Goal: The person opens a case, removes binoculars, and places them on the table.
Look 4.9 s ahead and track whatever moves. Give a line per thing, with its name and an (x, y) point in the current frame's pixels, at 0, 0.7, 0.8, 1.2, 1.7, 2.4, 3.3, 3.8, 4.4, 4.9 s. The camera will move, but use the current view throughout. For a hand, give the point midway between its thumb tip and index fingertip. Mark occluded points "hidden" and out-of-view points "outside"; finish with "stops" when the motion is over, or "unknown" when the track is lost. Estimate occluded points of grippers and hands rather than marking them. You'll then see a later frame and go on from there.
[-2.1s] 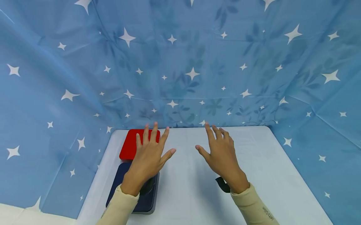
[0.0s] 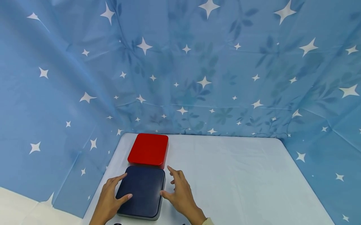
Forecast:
navy blue square tin lid: (142, 191) (141, 191) (140, 191) (140, 191) (140, 191) (149, 187) (177, 188) (191, 191) (196, 195) (196, 196)
left hand: (132, 185) (130, 189) (130, 189) (130, 189) (129, 190) (139, 187) (167, 187) (181, 191) (186, 195) (186, 197)
right hand: (166, 180) (159, 188) (159, 189) (159, 191) (159, 192) (170, 186) (198, 188) (211, 193) (215, 197) (216, 199)

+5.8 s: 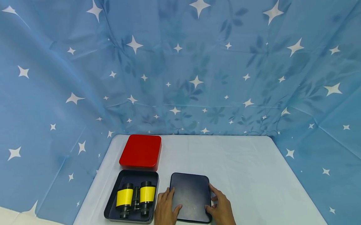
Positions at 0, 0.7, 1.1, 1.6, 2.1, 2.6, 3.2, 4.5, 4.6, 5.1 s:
yellow and black binoculars: (136, 199) (136, 199) (136, 199) (136, 199) (136, 198) (135, 199) (136, 198) (139, 190) (140, 189) (149, 189)
left hand: (181, 199) (170, 191) (152, 188) (139, 188) (133, 195) (133, 198) (131, 196) (132, 189) (134, 188) (141, 189)
right hand: (210, 198) (196, 183) (176, 182) (156, 188) (147, 192) (144, 196) (147, 195) (151, 187) (153, 187) (162, 185)

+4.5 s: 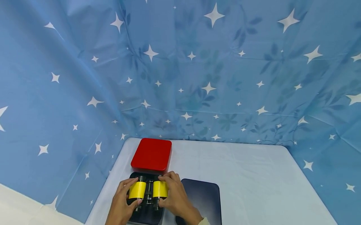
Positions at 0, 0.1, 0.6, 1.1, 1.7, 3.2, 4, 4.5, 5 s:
yellow and black binoculars: (149, 192) (151, 192) (159, 192) (167, 190) (180, 192) (207, 201) (217, 205) (222, 206) (227, 207)
left hand: (142, 191) (144, 190) (152, 191) (161, 189) (174, 191) (202, 197) (213, 200) (218, 201) (224, 204)
right hand: (161, 190) (163, 190) (172, 189) (182, 188) (194, 191) (223, 203) (234, 206) (239, 208) (244, 209)

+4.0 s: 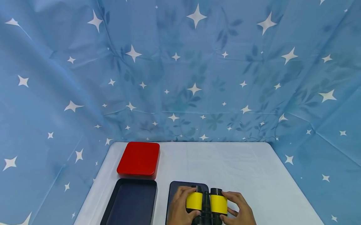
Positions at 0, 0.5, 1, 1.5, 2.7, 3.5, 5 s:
yellow and black binoculars: (206, 205) (211, 206) (216, 207) (223, 207) (239, 209) stops
left hand: (202, 201) (207, 201) (213, 203) (220, 203) (237, 204) (238, 204) (204, 178)
right hand: (223, 205) (228, 206) (232, 207) (239, 208) (255, 210) (256, 210) (215, 179)

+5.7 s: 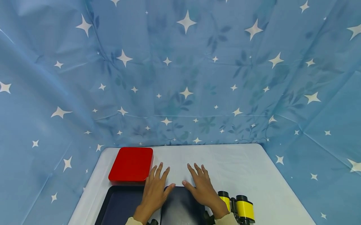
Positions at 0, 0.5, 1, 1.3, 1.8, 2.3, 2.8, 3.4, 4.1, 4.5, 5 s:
left hand: (175, 177) (162, 173) (148, 170) (141, 167) (132, 164) (124, 164) (122, 165) (120, 167) (121, 167) (120, 166) (125, 162)
right hand: (189, 174) (177, 169) (164, 166) (160, 165) (153, 165) (149, 165) (147, 167) (148, 167) (150, 166) (149, 164) (154, 161)

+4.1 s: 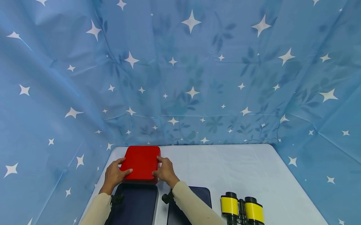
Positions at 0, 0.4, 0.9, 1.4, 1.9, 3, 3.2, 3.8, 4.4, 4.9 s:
red square tin lid: (140, 162) (140, 161) (144, 157) (151, 155) (159, 155) (174, 157) (177, 157) (183, 159) (187, 161) (187, 164)
left hand: (129, 165) (128, 164) (133, 160) (141, 157) (149, 157) (165, 159) (168, 159) (174, 162) (179, 164) (179, 166)
right hand: (157, 165) (156, 163) (161, 160) (169, 158) (177, 159) (191, 162) (194, 163) (200, 165) (204, 166) (203, 168)

